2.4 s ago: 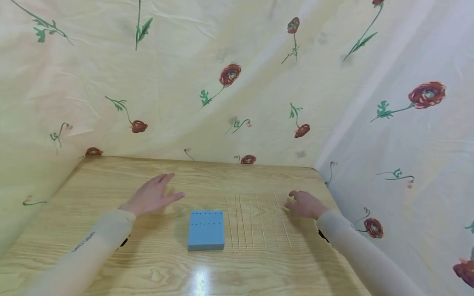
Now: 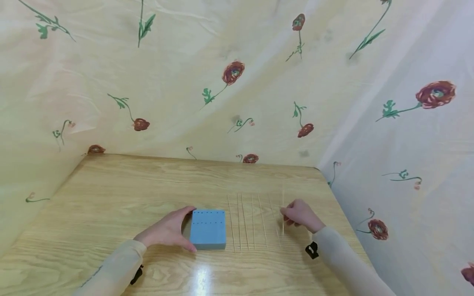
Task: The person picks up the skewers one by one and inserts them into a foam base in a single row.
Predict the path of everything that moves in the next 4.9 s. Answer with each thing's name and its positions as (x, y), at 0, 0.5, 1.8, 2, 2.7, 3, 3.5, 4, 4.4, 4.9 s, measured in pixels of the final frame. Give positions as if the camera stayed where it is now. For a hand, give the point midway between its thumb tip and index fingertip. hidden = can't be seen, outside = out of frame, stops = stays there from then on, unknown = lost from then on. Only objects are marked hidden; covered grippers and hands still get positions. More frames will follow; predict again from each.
thin bamboo skewer: (283, 210) (256, 193) (201, 189) (201, 190) (199, 188) (199, 188) (199, 188) (196, 192) (195, 196) (196, 197)
right hand: (291, 216) (261, 200) (205, 201) (205, 201) (202, 197) (203, 197) (202, 199) (201, 202) (200, 207) (201, 210)

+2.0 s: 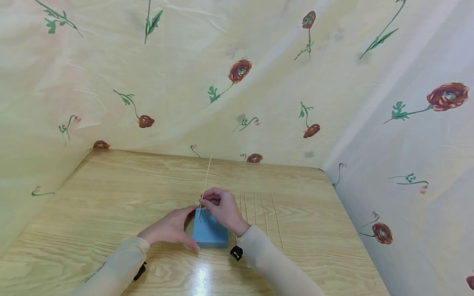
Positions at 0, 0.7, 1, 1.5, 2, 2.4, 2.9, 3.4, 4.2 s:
right hand: (209, 200) (206, 196) (207, 196) (206, 198) (204, 201) (204, 206) (204, 208) stops

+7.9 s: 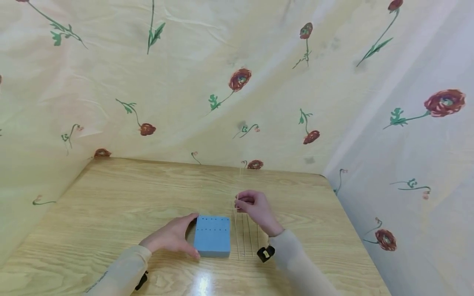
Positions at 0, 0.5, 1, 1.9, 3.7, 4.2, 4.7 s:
thin bamboo skewer: (238, 196) (213, 192) (208, 191) (204, 196) (203, 202) stops
right hand: (244, 200) (219, 198) (213, 199) (211, 205) (210, 214) stops

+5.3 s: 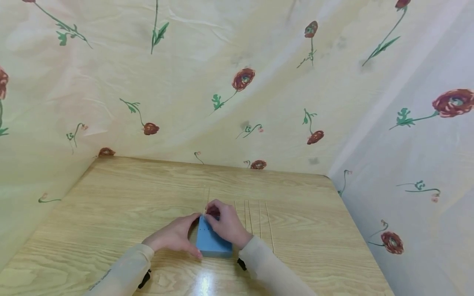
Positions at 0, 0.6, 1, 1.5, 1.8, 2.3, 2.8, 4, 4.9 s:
thin bamboo skewer: (270, 229) (270, 229) (270, 229) (270, 229) (271, 231) (271, 231) (272, 227) (236, 198) (216, 192)
right hand: (213, 214) (247, 212) (265, 215) (277, 226) (280, 228) (283, 228) (281, 228) (241, 198) (221, 195)

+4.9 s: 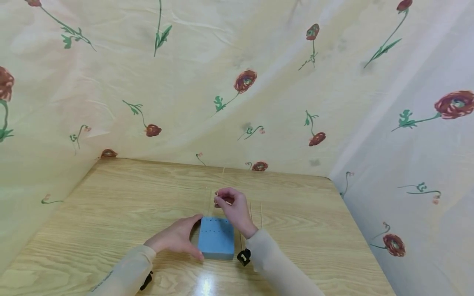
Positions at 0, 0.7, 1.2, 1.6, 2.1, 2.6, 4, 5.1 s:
thin bamboo skewer: (219, 193) (215, 193) (214, 198) (213, 202) stops
right hand: (223, 197) (220, 201) (218, 208) (217, 211) stops

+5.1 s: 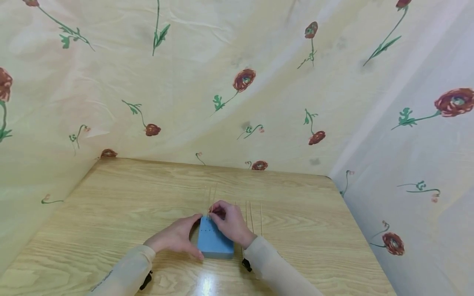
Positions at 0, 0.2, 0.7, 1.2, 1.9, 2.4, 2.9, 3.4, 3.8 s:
thin bamboo skewer: (261, 221) (261, 221) (261, 221) (261, 221) (261, 221) (262, 232) (264, 232) (266, 225) (261, 212)
right hand: (216, 213) (216, 213) (220, 214) (236, 212) (267, 223) (272, 234) (273, 233) (274, 228) (268, 215)

